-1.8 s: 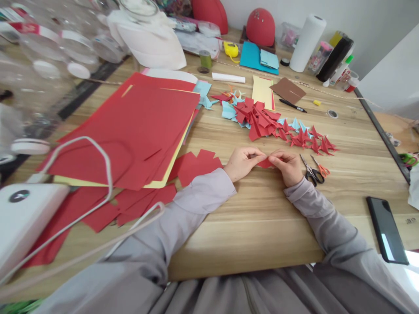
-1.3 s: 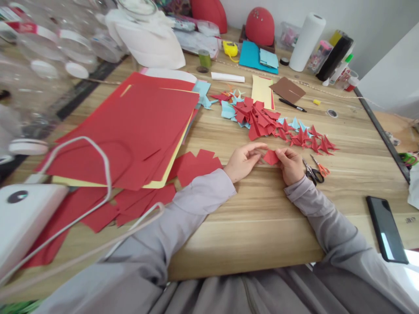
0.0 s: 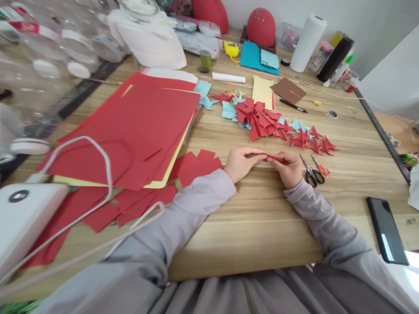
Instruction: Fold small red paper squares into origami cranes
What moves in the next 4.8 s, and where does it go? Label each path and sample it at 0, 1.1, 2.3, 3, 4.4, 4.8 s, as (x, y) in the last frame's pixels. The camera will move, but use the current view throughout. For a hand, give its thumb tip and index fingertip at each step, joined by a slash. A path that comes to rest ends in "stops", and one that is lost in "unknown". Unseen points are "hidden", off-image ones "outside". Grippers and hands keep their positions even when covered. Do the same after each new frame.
left hand: (268, 157)/(266, 155) (268, 159)/(269, 160) (267, 158)/(267, 159) (267, 159)/(266, 158) (266, 154)/(267, 154) (261, 152)/(268, 146)
right hand: (267, 159)/(267, 160) (268, 160)/(271, 163) (269, 157)/(270, 162) (265, 161)/(267, 160) (269, 156)/(269, 158) (278, 149)/(275, 159)

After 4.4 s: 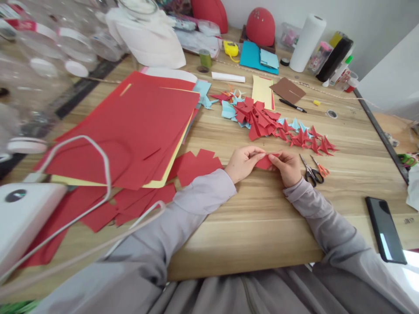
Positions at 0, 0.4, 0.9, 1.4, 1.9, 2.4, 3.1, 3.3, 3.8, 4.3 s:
right hand: (268, 155)/(269, 158) (277, 149)/(274, 159) (269, 155)/(267, 154) (270, 155)/(272, 156) (273, 156)/(275, 156) (267, 156)/(268, 158) (269, 155)/(271, 162) (269, 155)/(269, 162) (267, 157)/(269, 162) (271, 153)/(271, 159)

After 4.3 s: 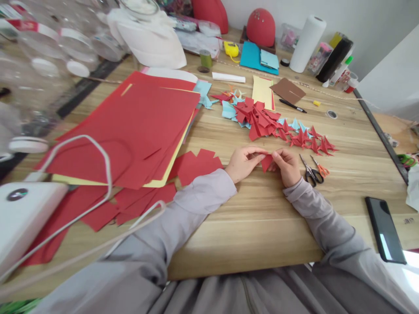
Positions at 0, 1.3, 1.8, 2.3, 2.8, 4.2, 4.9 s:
left hand: (267, 156)/(269, 154) (266, 155)/(262, 153) (267, 155)/(268, 152) (266, 152)/(267, 152) (271, 159)/(266, 159) (268, 154)/(266, 156) (264, 157)/(269, 144)

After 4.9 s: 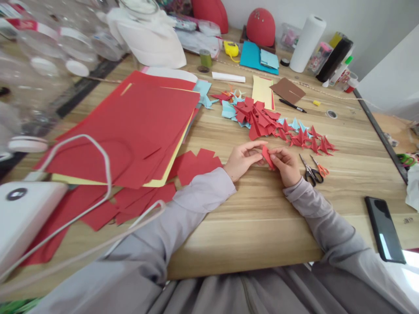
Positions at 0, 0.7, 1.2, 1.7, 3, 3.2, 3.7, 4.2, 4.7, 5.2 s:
left hand: (264, 157)/(268, 143) (264, 153)/(265, 143) (264, 155)/(267, 154) (264, 158)/(268, 152) (266, 161)/(268, 151) (265, 162)/(268, 151) (261, 157)/(265, 151) (267, 157)/(264, 146) (267, 157)/(260, 154) (267, 156)/(260, 153)

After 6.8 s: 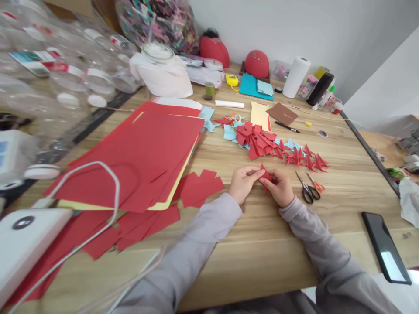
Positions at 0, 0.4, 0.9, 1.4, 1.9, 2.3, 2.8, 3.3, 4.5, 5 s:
left hand: (267, 171)/(265, 172) (268, 172)/(266, 172) (263, 167)/(264, 169) (270, 176)/(267, 170) (262, 167)/(260, 170) (258, 163)/(258, 171) (270, 176)/(265, 171) (259, 163)/(264, 173) (258, 161)/(264, 174) (268, 174)/(268, 170)
right hand: (260, 179)/(262, 178) (258, 182)/(268, 188) (259, 183)/(265, 184) (262, 182)/(268, 179) (263, 187)/(263, 179) (263, 187)/(262, 182) (262, 187)/(262, 183) (261, 187)/(263, 185) (260, 188)/(262, 185) (266, 181)/(266, 178)

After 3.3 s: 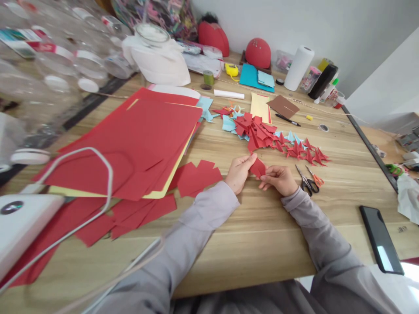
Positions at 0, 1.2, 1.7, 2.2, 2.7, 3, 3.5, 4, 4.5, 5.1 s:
partly folded red origami paper: (258, 167) (256, 169) (264, 161) (262, 163) (259, 165) (258, 167) (257, 168) (264, 159) (259, 158) (263, 164)
left hand: (258, 154)/(263, 165) (257, 152)/(262, 165) (267, 165)/(267, 162) (262, 158)/(264, 162) (265, 161)/(263, 162) (261, 155)/(263, 162) (257, 153)/(261, 161) (254, 150)/(252, 153) (262, 159)/(259, 159) (268, 167)/(265, 159)
right hand: (259, 179)/(262, 177) (259, 180)/(260, 177) (264, 172)/(265, 170) (262, 174)/(264, 173) (259, 178)/(261, 176) (259, 178)/(261, 176) (259, 179)/(260, 177) (263, 170)/(264, 167) (261, 171)/(263, 166) (264, 169)/(265, 170)

